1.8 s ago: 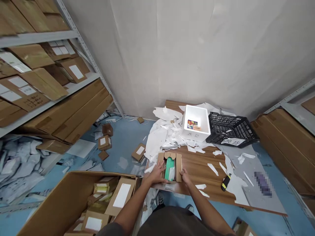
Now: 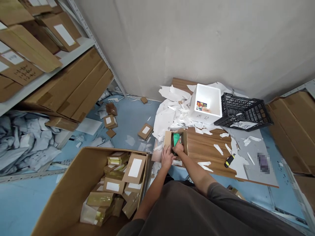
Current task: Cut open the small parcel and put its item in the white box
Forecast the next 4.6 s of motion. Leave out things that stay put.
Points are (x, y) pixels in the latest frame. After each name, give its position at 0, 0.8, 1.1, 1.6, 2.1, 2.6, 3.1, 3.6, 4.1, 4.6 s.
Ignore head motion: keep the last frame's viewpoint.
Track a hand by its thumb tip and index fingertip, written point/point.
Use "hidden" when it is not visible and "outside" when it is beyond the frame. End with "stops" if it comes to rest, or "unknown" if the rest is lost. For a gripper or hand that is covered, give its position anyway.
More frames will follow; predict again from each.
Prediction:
green product box: (177, 140) (204, 146) (205, 154) (199, 151) (202, 151) (202, 150) (204, 148) (201, 151) (201, 151) (205, 151)
pink bottle with silver cap: hidden hidden hidden hidden hidden hidden hidden (201, 151) (200, 149) (215, 146)
left hand: (174, 157)/(174, 158) (197, 157)/(203, 148) (203, 156)/(204, 149) (202, 157)/(195, 147) (201, 154)/(204, 149) (200, 142)/(202, 141) (204, 148)/(205, 144) (200, 152)/(201, 144) (202, 156)/(203, 145) (207, 159)/(202, 141)
right hand: (170, 145)/(174, 135) (204, 156)/(207, 143) (209, 150)/(209, 145) (203, 159)/(206, 147) (201, 155)/(202, 146) (202, 153)/(204, 144) (208, 149)/(208, 145) (203, 153)/(203, 147) (200, 153)/(202, 149) (220, 146)/(221, 140)

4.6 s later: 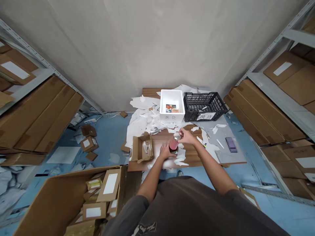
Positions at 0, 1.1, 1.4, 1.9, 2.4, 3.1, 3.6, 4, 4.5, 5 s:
pink bottle with silver cap: (174, 143) (177, 128) (176, 131) (172, 132) (173, 129) (173, 129) (174, 131) (174, 133) (176, 136) (174, 142)
left hand: (177, 157)/(170, 141) (179, 140)/(172, 127) (180, 143)/(171, 127) (176, 143)/(168, 129) (175, 143)/(168, 129) (178, 143)/(168, 127) (178, 145)/(169, 128) (181, 148)/(170, 130) (171, 133)/(164, 126) (178, 134)/(172, 127)
right hand: (178, 142)/(179, 136) (177, 137)/(178, 124) (176, 138)/(180, 123) (171, 139)/(175, 123) (172, 140)/(178, 123) (171, 139)/(178, 122) (172, 141)/(176, 124) (174, 143)/(178, 126) (174, 145)/(178, 130) (172, 149)/(176, 136)

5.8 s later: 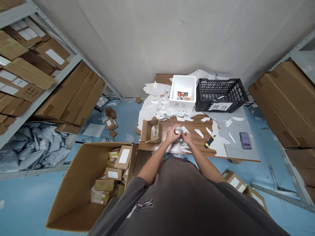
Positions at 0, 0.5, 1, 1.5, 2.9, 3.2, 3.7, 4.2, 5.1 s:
green product box: (178, 136) (176, 137) (177, 135) (176, 137) (176, 137) (175, 137) (175, 137) (174, 131) (201, 95)
left hand: (180, 134)/(179, 126) (170, 130)/(169, 127) (174, 135)/(175, 131) (177, 134)/(177, 135) (173, 139)/(175, 134) (174, 140)/(175, 135) (174, 140)/(174, 136) (174, 138)/(171, 129) (203, 104)/(197, 95)
right hand: (181, 132)/(182, 136) (181, 134)/(182, 137) (181, 134)/(182, 137) (180, 134)/(182, 137) (176, 139)/(176, 134) (177, 138)/(175, 136) (176, 140)/(175, 135) (174, 135)/(176, 128) (203, 101)/(207, 95)

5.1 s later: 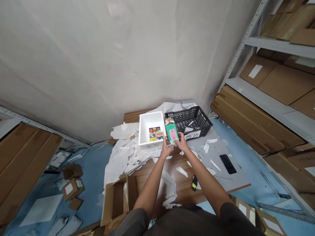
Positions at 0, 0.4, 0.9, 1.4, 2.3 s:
small brown cardboard parcel: (120, 199) (120, 199) (120, 199) (126, 201) (190, 172)
green product box: (172, 132) (177, 123) (177, 130) stops
left hand: (175, 145)/(167, 135) (176, 129)/(169, 122) (149, 158)/(144, 151) (124, 233)/(119, 219) (182, 195)/(182, 194)
right hand: (175, 141)/(176, 133) (181, 127)/(181, 121) (157, 150)/(157, 143) (125, 216)/(123, 208) (195, 199)/(195, 197)

